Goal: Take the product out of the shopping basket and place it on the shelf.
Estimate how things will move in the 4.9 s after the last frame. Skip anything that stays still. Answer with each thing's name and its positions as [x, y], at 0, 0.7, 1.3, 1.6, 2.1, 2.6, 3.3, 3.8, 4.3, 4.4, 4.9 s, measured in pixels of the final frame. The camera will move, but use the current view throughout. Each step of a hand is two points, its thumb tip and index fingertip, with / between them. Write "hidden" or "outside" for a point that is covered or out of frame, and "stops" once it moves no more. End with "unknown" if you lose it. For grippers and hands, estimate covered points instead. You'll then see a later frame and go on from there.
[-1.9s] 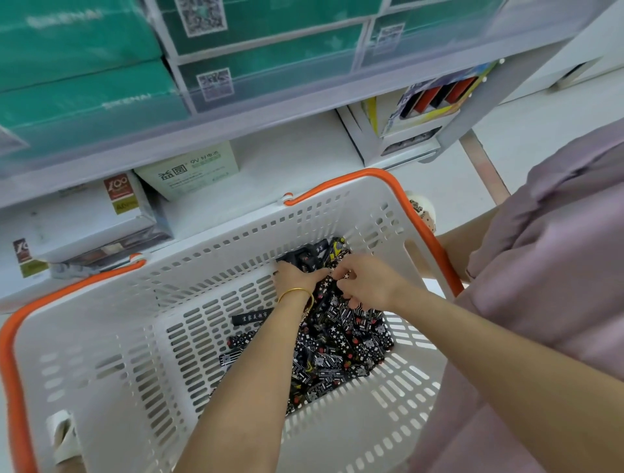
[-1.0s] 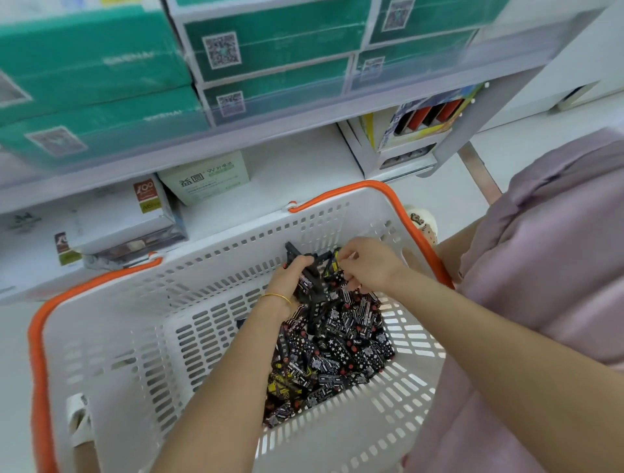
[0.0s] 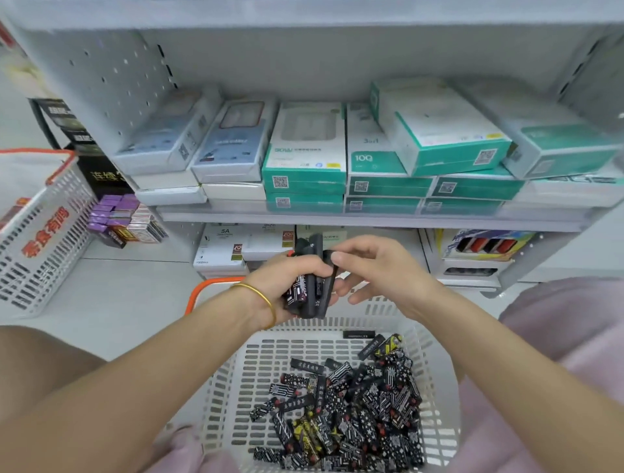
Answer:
bunch of black lighters: [309, 281] [327, 274] [556, 60] outside outside outside outside outside outside outside outside
slim black lighter: [328, 286] [350, 273] hidden outside outside outside hidden hidden hidden hidden hidden
left hand: [333, 272]/[342, 265] [347, 266]/[354, 262] outside outside outside outside outside outside outside outside outside
right hand: [331, 256]/[327, 255] [353, 247]/[340, 242] outside outside outside outside outside outside outside outside outside

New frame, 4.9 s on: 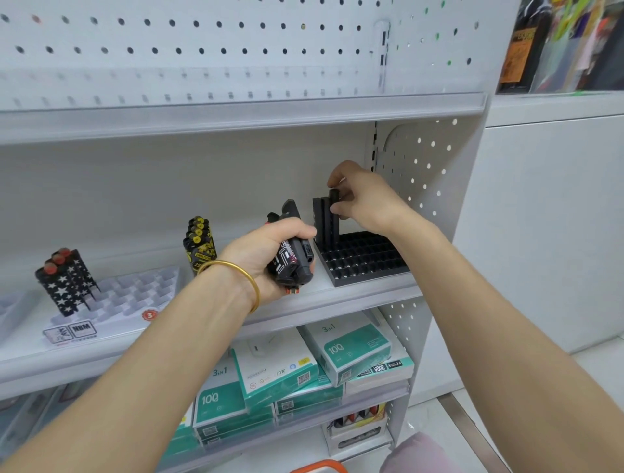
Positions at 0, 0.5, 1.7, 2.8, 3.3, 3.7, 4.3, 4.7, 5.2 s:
slim black lighter: hidden hidden [330, 223] [326, 225] [350, 206] [342, 214] stops
star-patterned lighter: hidden hidden hidden hidden hidden hidden hidden [311, 234] [324, 229]
left hand: [318, 235]/[305, 236] [325, 236]/[310, 237] [319, 232]/[313, 232] [309, 207]/[307, 214] [314, 227]/[315, 225] [313, 229]/[313, 226] [313, 230]/[314, 223] [313, 220]/[325, 210] [312, 232]/[315, 221]
right hand: [332, 205]/[328, 185] [351, 190]/[333, 171] [338, 204]/[330, 199] [329, 231]/[316, 215] [347, 203]/[346, 177] [341, 213]/[330, 184] [355, 205]/[345, 184] [317, 243]/[329, 231] [337, 231]/[330, 223]

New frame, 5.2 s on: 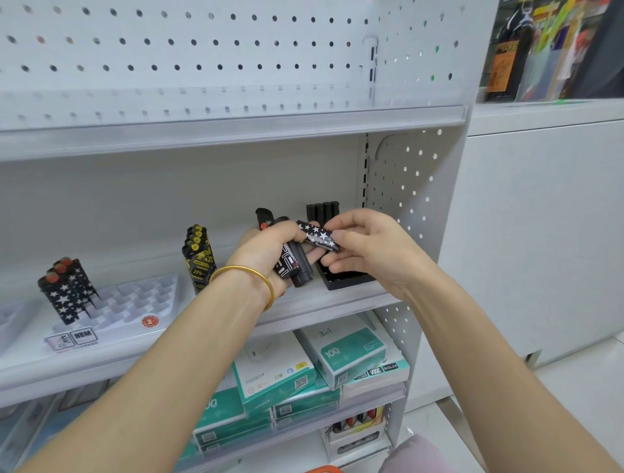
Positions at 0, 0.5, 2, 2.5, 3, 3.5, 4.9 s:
bunch of black lighters: [290, 256] [157, 330] outside outside outside outside [288, 262]
star-patterned lighter: [318, 235] [198, 268] hidden hidden hidden hidden hidden
slim black lighter: hidden hidden outside outside outside outside [345, 218]
black-and-white striped lighter: hidden [143, 339] outside outside outside outside [278, 267]
left hand: [307, 238]/[309, 227] [189, 299]/[195, 282] [25, 361]/[31, 336] [30, 352]/outside [42, 354]/outside [41, 339]/[16, 337] [308, 250]/[302, 242]
right hand: [330, 237]/[324, 229] [204, 252]/[193, 237] outside [48, 303]/[6, 300] [63, 305]/[31, 288] [64, 299]/[64, 289] [345, 214]/[334, 192]

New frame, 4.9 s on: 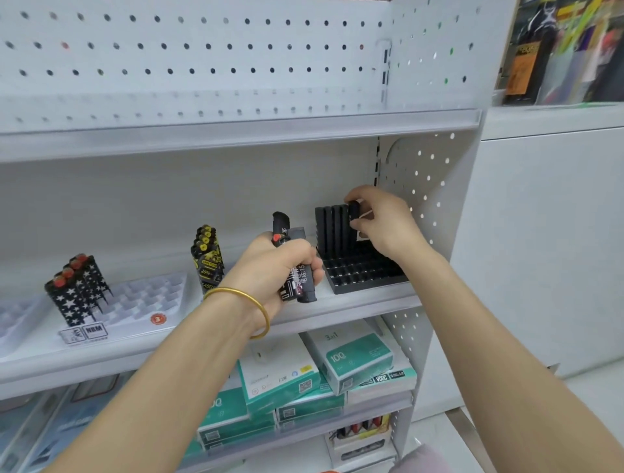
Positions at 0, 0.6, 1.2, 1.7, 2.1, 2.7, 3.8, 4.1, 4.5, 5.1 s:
bunch of black lighters: [294, 265] [291, 263] [284, 260] [294, 250] [296, 250] [313, 246] hidden hidden hidden hidden
slim black lighter: [303, 265] [311, 262] [320, 262] [372, 218] [358, 222] [356, 228] stops
slim black lighter: hidden [280, 232] [278, 230] [294, 226] [294, 226] [309, 232] [366, 221] [364, 224] [358, 227] [346, 232]
black-and-white striped lighter: [285, 270] [280, 273] [286, 268] [295, 265] [299, 260] [315, 253] [313, 244] [316, 242] [311, 244] [127, 311]
left hand: [315, 254]/[309, 245] [321, 258]/[319, 244] [324, 246]/[322, 241] [331, 225]/[313, 239] [323, 262]/[314, 238] [325, 264]/[322, 237] [325, 250]/[317, 224] [328, 251]/[319, 223] [321, 257]/[308, 226] [123, 319]/[134, 301]
right hand: [355, 218]/[343, 196] [352, 215]/[349, 187] [331, 274]/[309, 258] [376, 195]/[375, 181] [365, 210]/[354, 188] [368, 198]/[352, 172] [367, 213]/[364, 198] [370, 218]/[361, 201] [345, 213]/[333, 193] [128, 288]/[121, 284]

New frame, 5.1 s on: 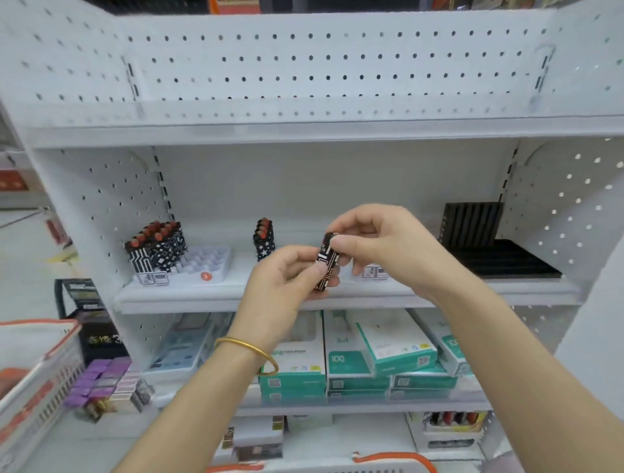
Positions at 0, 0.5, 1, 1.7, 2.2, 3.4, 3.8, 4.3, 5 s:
black-and-white striped lighter: [327, 260] [264, 249] [162, 246] [155, 254] hidden hidden hidden hidden hidden
left hand: [321, 266]/[329, 254] [259, 266]/[260, 243] [122, 316]/[140, 273] [129, 323]/[143, 277] outside/[280, 454] outside outside outside outside
right hand: [331, 242]/[327, 238] [264, 236]/[253, 223] [163, 231]/[151, 220] [165, 246]/[137, 221] [295, 456]/[282, 462] outside outside outside outside

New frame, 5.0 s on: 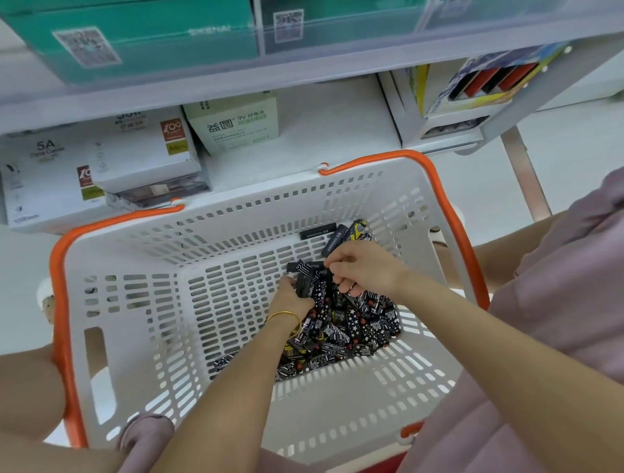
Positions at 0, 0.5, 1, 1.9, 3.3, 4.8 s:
bunch of patterned lighters: [304, 283] [318, 281] [325, 282] [298, 301] hidden hidden
slim black lighter: hidden [320, 275] [326, 274] [323, 251] hidden hidden
left hand: [309, 301]/[296, 282] [335, 305]/[314, 286] [333, 303]/[325, 291] [334, 289]/[318, 256] unknown
right hand: [333, 264]/[325, 264] [338, 265]/[328, 265] [340, 263]/[331, 261] [333, 206]/[327, 199] unknown

